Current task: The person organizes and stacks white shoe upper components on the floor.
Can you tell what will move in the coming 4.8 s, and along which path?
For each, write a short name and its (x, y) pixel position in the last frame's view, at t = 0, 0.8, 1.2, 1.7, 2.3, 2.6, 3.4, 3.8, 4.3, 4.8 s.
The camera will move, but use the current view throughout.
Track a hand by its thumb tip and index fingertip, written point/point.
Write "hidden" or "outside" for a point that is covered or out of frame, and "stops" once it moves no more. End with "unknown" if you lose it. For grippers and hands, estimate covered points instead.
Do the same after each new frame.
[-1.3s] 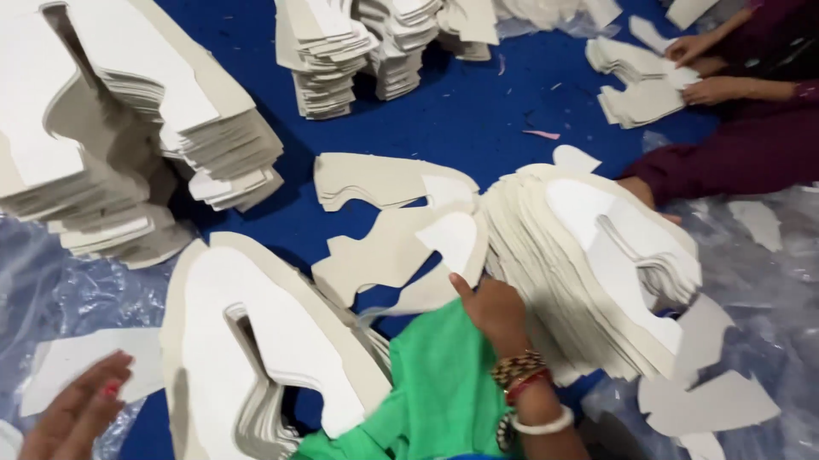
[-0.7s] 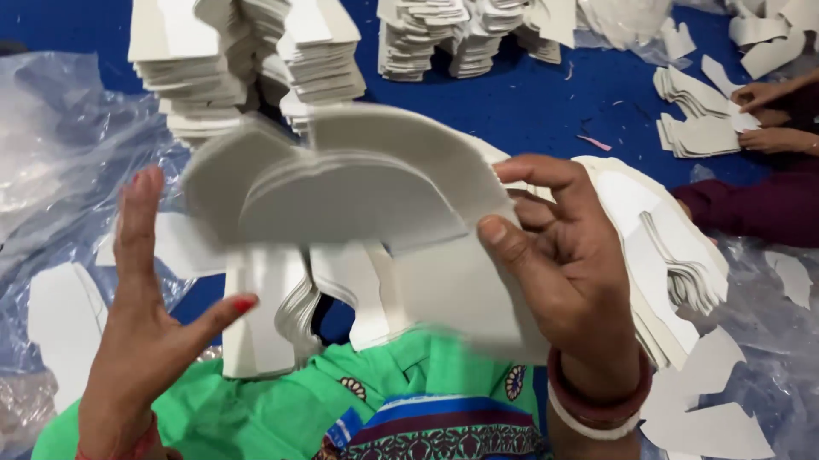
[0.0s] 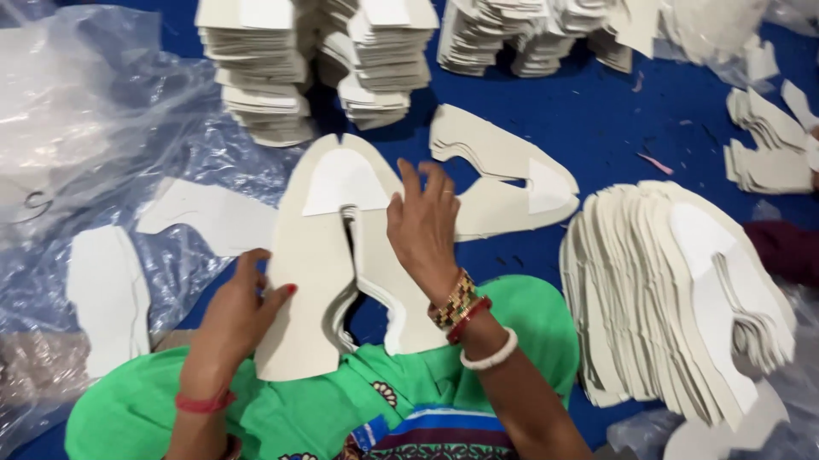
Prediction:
white curved side panel: (109, 294) (109, 294) (109, 294) (163, 286) outside (20, 202) (220, 184) (255, 263) (307, 269) (318, 268)
small stack of white side panels: (111, 298) (111, 298) (111, 298) (173, 288) (96, 234) (156, 214) (138, 237) stops
left hand: (291, 290)/(264, 259) (222, 218)/(212, 188) (209, 206)/(203, 183) (161, 270)/(83, 267) (78, 200)/(123, 189) (185, 253)/(175, 187) (205, 210)/(220, 210) (252, 279)/(233, 232) (292, 281)/(276, 247) (296, 277)/(279, 242)
right hand: (389, 197)/(398, 160) (329, 215)/(327, 171) (335, 215)/(331, 172) (348, 200)/(336, 173) (156, 336)/(141, 231) (173, 304)/(174, 187) (307, 250)/(299, 205) (360, 292)/(352, 269) (356, 228)/(349, 186) (357, 229)/(351, 185)

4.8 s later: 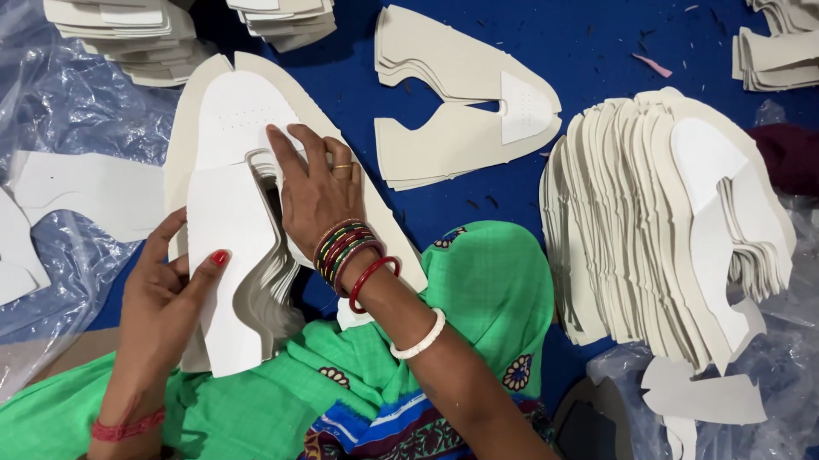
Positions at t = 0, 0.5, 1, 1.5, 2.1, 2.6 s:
left hand: (220, 259)/(191, 213) (225, 256)/(195, 212) (234, 308)/(212, 255) (244, 307)/(228, 270) (232, 344)/(232, 316) (223, 338)/(220, 319)
right hand: (293, 187)/(273, 130) (281, 197)/(238, 169) (270, 188)/(242, 171) (259, 205)/(242, 173) (244, 213)/(240, 158) (243, 210)/(237, 155)

